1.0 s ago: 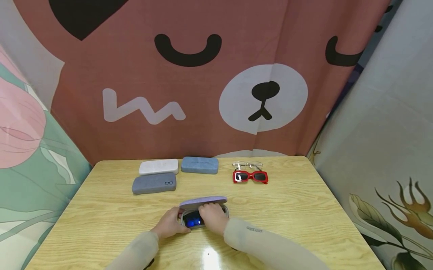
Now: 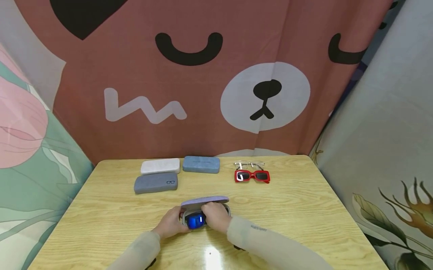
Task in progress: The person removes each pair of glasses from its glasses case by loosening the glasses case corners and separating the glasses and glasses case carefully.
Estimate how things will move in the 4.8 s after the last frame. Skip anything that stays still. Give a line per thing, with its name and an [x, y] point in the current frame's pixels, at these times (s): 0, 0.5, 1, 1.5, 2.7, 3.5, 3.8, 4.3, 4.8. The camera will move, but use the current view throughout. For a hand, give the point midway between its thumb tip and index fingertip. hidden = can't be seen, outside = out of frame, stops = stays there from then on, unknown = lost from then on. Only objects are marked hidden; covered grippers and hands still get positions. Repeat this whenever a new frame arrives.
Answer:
black sunglasses with blue lenses: [206, 218] [210, 220] [221, 220] [231, 216] [248, 207] [257, 202] [257, 198] [256, 196] [255, 193]
right hand: [208, 216] [213, 217] [224, 217] [234, 213] [250, 208] [259, 201] [259, 199] [258, 194] [256, 192]

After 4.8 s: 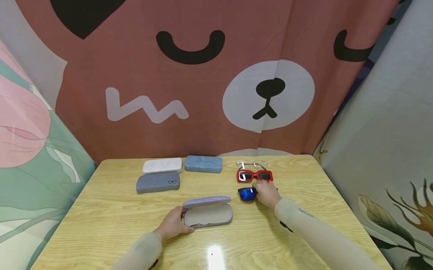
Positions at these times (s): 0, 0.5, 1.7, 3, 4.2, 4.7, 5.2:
right hand: [259, 192] [258, 189] [260, 191] [260, 190] [250, 193] [239, 196] [231, 195]

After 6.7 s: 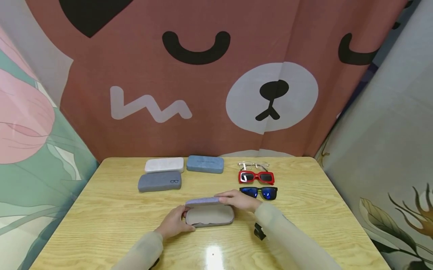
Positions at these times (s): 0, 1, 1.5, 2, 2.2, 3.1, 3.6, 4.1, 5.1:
purple glasses case: [209, 211] [209, 214] [209, 215] [209, 215] [209, 216] [203, 213] [189, 209] [176, 207] [161, 204]
left hand: [195, 222] [194, 224] [195, 223] [195, 222] [196, 219] [189, 215] [175, 211] [163, 210] [148, 208]
right hand: [218, 199] [219, 209] [220, 217] [220, 220] [221, 218] [218, 213] [205, 210] [191, 208] [176, 205]

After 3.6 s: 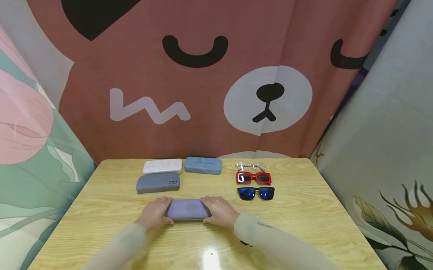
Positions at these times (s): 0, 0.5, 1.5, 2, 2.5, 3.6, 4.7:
purple glasses case: [188, 209] [175, 207] [160, 205] [157, 203] stops
left hand: [174, 211] [162, 210] [147, 208] [144, 206] [139, 206] [139, 206] [163, 192]
right hand: [203, 210] [190, 208] [175, 205] [171, 203] [167, 203] [175, 199] [202, 185]

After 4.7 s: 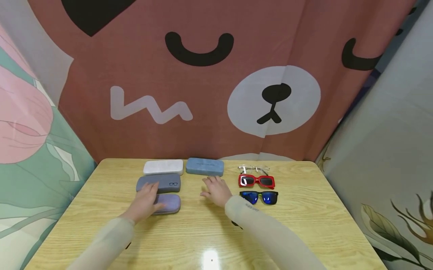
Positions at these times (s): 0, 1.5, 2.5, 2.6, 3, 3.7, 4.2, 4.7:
light blue glasses case: [205, 167] [205, 167] [205, 167] [205, 167] [206, 167] [207, 167] [208, 171] [210, 176]
left hand: [163, 195] [191, 173] [200, 167] [200, 167] [201, 166] [200, 165] [200, 172] [200, 178]
right hand: [203, 187] [215, 170] [214, 166] [215, 167] [215, 167] [216, 168] [216, 170] [218, 175]

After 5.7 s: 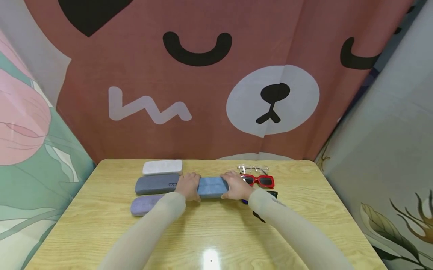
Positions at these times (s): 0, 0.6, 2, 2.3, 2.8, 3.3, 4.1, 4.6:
light blue glasses case: [212, 187] [213, 192] [215, 209] [215, 215] [217, 220] [217, 227] [214, 228] [209, 229]
left hand: [202, 189] [203, 193] [203, 213] [204, 217] [205, 222] [204, 228] [204, 231] [195, 231]
right hand: [222, 186] [223, 191] [225, 210] [226, 215] [228, 220] [228, 226] [227, 229] [226, 230]

